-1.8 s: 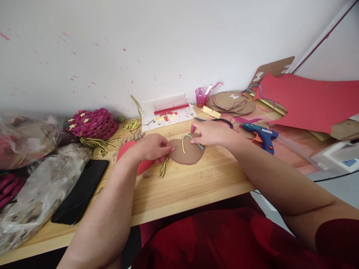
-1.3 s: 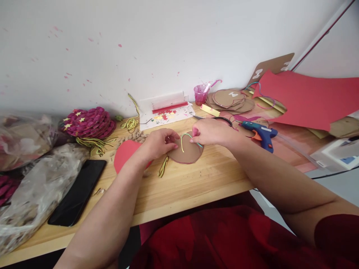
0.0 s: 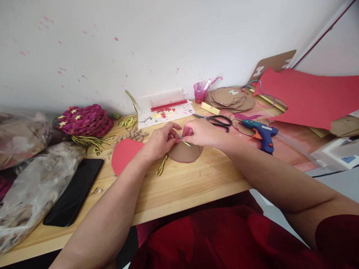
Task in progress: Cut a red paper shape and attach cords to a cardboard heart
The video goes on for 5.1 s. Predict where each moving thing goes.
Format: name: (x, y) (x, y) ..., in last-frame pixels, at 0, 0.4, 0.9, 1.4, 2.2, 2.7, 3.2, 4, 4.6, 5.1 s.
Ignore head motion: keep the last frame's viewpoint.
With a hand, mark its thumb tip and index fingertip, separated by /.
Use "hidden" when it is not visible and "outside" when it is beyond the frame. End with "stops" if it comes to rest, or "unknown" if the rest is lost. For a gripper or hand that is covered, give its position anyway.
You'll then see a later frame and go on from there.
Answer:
short green and yellow cord: (183, 140) (182, 139) (177, 128) (175, 129) (171, 122) (173, 121) (175, 123) (172, 119) stops
left hand: (176, 140)/(181, 130) (177, 139)/(180, 131) (184, 126)/(179, 132) (177, 123)/(173, 131) (179, 124)/(178, 129) (180, 126)/(178, 128) (178, 122)/(178, 127) (180, 125)/(178, 128) (181, 123)/(177, 130) (179, 125)/(173, 131)
right hand: (184, 139)/(184, 138) (187, 138)/(188, 143) (182, 128)/(180, 128) (177, 130)/(180, 137) (174, 132)/(174, 136) (175, 133)/(175, 135) (173, 131)/(174, 134) (173, 131)/(175, 134) (173, 131)/(174, 137) (175, 133)/(177, 133)

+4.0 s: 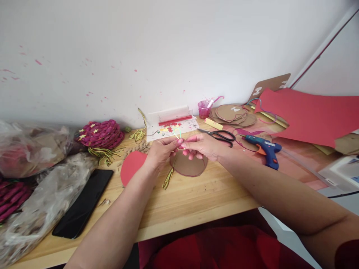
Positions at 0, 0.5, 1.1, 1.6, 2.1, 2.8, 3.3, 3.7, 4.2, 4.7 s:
blue hot glue gun: (268, 149) (268, 149) (268, 149) (268, 145) (269, 148) (230, 141) (209, 140) (207, 145) (212, 142) (214, 142)
left hand: (186, 140)/(184, 142) (187, 138)/(183, 145) (185, 140)/(179, 145) (185, 144)/(181, 148) (181, 141)/(177, 145) (182, 141)/(178, 146) (184, 142)/(181, 146) (183, 143)/(181, 146) (179, 140)/(178, 145) (175, 141)/(174, 144)
right hand: (179, 146)/(181, 148) (179, 145)/(180, 151) (181, 148)/(183, 147) (254, 150)/(272, 157) (272, 160)/(273, 160) (221, 152)/(216, 156) (201, 148)/(213, 154) (202, 152)/(210, 159) (205, 150)/(209, 157) (206, 150)/(211, 155)

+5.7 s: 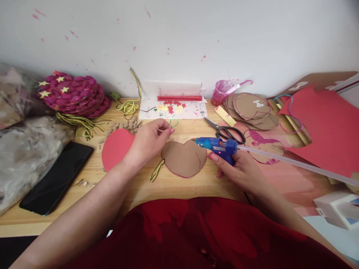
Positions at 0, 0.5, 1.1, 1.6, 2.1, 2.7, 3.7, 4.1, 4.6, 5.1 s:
short green and yellow cord: (174, 125) (173, 130) (181, 137) (182, 138) (182, 139) (182, 139) (182, 139) (181, 138) (182, 136) (189, 136)
blue hot glue gun: (222, 147) (222, 148) (216, 152) (215, 152) (214, 152) (214, 150) stops
left hand: (174, 130)/(171, 134) (173, 135)/(169, 140) (184, 142)/(180, 144) (183, 143)/(180, 145) (182, 143)/(180, 146) (182, 143)/(179, 146) (182, 143)/(180, 147) (182, 142)/(180, 147) (185, 141)/(181, 147) (190, 140)/(186, 144)
right hand: (211, 156)/(216, 163) (212, 157)/(216, 163) (208, 161)/(204, 160) (207, 160)/(207, 166) (206, 160)/(206, 166) (205, 158)/(207, 163) (205, 157)/(205, 161) (206, 156)/(205, 160) (207, 157)/(209, 162) (210, 158)/(219, 168)

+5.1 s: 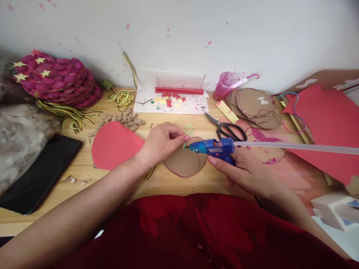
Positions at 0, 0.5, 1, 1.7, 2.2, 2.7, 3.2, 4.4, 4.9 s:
left hand: (189, 137)/(185, 140) (188, 136)/(186, 138) (187, 135)/(186, 137) (186, 135)/(186, 139) (181, 134)/(181, 132) (181, 146)/(190, 138) (181, 147)/(188, 137) (182, 147)/(190, 138) (181, 147)/(192, 133)
right hand: (211, 157)/(219, 168) (211, 158)/(212, 163) (209, 157)/(211, 163) (212, 156)/(217, 166) (210, 157)/(212, 163) (211, 159)/(208, 160) (211, 159)/(212, 163) (211, 159)/(207, 156) (211, 157)/(209, 156)

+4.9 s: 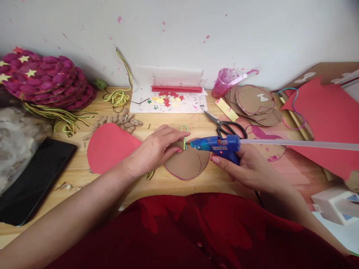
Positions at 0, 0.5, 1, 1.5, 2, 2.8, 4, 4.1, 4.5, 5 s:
left hand: (181, 148)/(192, 134) (180, 148)/(194, 130) (180, 147)/(196, 126) (180, 147)/(197, 129) (180, 147)/(197, 127) stops
right hand: (213, 158)/(209, 156) (211, 158)/(205, 152) (212, 156)/(207, 153) (213, 157)/(212, 157) (212, 157)/(212, 158) (213, 159)/(212, 160) (212, 159)/(210, 160) (211, 158)/(210, 159) (210, 157)/(220, 165) (210, 150)/(216, 159)

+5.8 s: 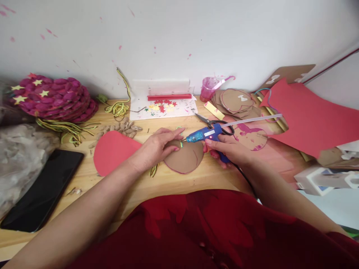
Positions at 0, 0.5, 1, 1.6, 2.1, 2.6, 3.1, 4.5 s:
blue hot glue gun: (210, 136) (212, 138) (213, 140) (210, 141) (212, 143) (213, 143) (212, 141) (212, 144)
right hand: (203, 140)/(206, 150) (205, 141)/(207, 152) (210, 137)/(207, 152) (209, 136)/(206, 150) (207, 140)/(212, 151) (209, 141)/(214, 153) (209, 140)/(212, 151) (209, 142)/(212, 155)

